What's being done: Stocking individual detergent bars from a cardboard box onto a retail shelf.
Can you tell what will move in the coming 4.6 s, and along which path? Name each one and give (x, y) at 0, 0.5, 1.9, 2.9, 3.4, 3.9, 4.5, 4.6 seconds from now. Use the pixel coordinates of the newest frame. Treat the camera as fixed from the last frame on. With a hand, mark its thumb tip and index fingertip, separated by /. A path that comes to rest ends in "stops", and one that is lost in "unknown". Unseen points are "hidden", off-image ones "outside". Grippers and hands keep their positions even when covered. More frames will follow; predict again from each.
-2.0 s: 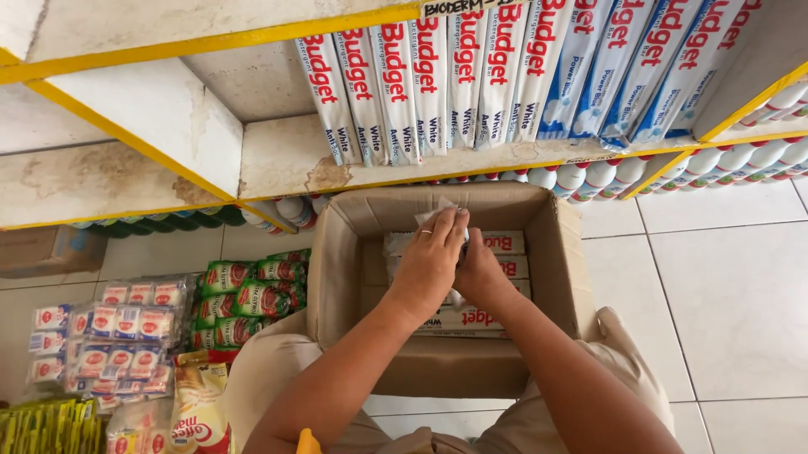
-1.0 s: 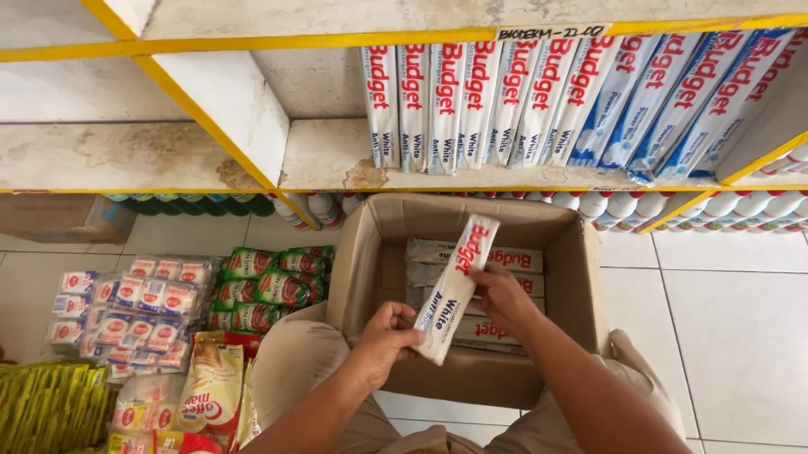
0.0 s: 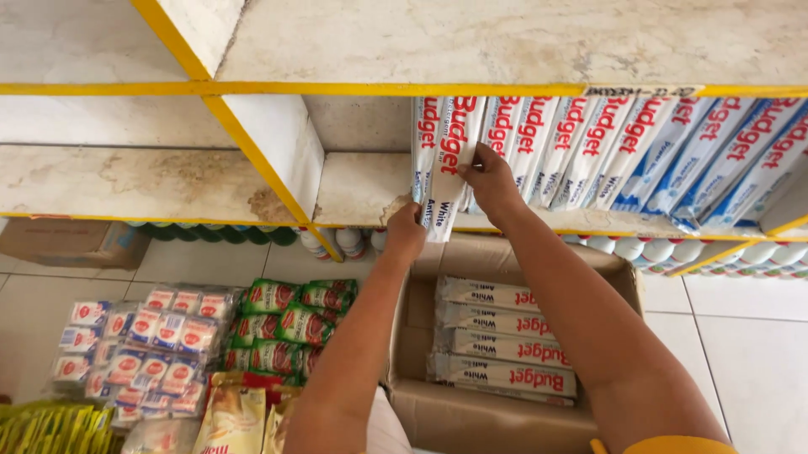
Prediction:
white Budget detergent bar: (451, 164) (435, 153) (427, 162) stops
white Budget detergent bar: (505, 349) (505, 349) (505, 349) (505, 349) (530, 352) (528, 348) (517, 347) (514, 345)
left hand: (419, 222)/(423, 213) (421, 194)/(413, 183) (489, 191)/(492, 178) (481, 342)/(465, 335) (483, 345)/(474, 346) (498, 336)/(487, 341) (497, 349)/(495, 354) (490, 356)/(490, 361)
right hand: (459, 166)/(457, 156) (443, 154)/(453, 132) (496, 203)/(506, 178) (545, 343)/(549, 331) (539, 353)/(548, 343) (550, 353)/(557, 340) (537, 379)/(543, 385) (538, 369)/(540, 381)

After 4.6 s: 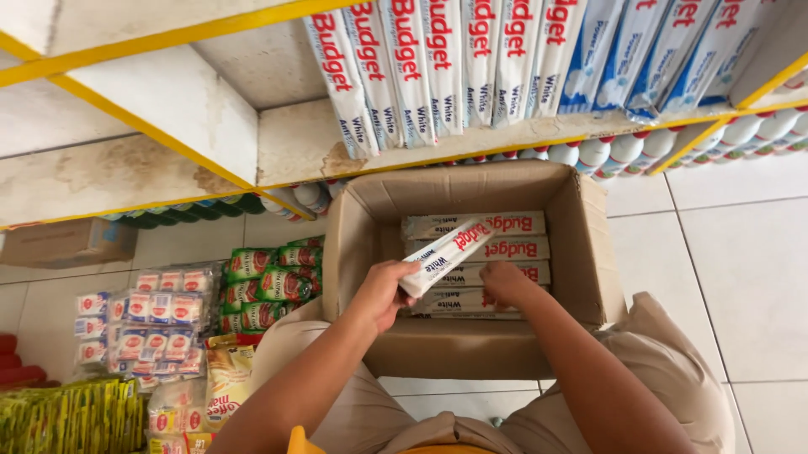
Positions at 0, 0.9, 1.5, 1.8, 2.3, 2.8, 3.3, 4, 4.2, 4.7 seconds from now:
white Budget detergent bar: (447, 255) (397, 252) (304, 138) (285, 120) (283, 122) (283, 111) (273, 114) (273, 107) (272, 105) (262, 123)
left hand: (414, 265)/(419, 271) (393, 326)/(399, 308) (301, 212)/(306, 187) (289, 186)/(288, 172) (293, 186)/(283, 165) (289, 177)/(278, 168) (294, 173)/(281, 165) (291, 168)/(282, 158) (290, 166)/(283, 156) (266, 142)/(252, 139)
right hand: (480, 275)/(486, 287) (384, 273)/(381, 230) (288, 176)/(285, 137) (277, 159)/(268, 129) (257, 104)/(267, 104) (268, 75)/(273, 69) (264, 90)/(232, 74) (275, 81)/(245, 64) (276, 80)/(247, 60) (277, 130)/(243, 105)

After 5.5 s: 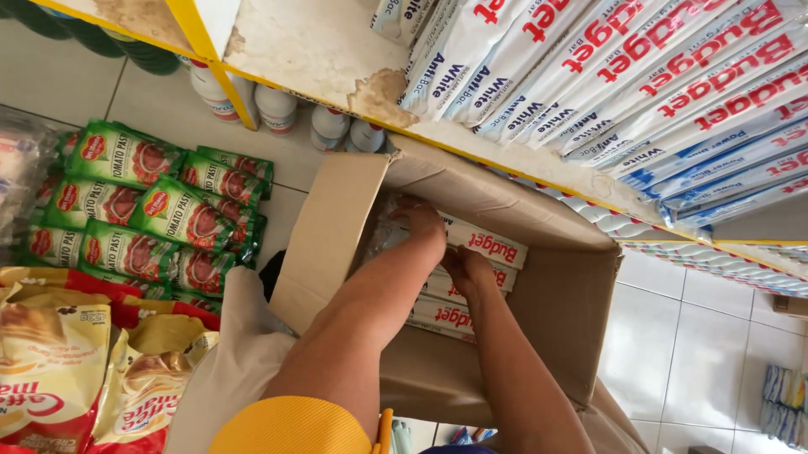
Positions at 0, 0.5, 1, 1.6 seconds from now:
white Budget detergent bar: (465, 237) (469, 241) (522, 268) (535, 257)
left hand: (432, 239)/(431, 196) (437, 227)/(420, 214) (477, 259)/(465, 255) (455, 280)/(476, 269)
right hand: (462, 247)/(450, 246) (472, 246)/(463, 247) (522, 273)/(516, 264) (516, 281)/(519, 267)

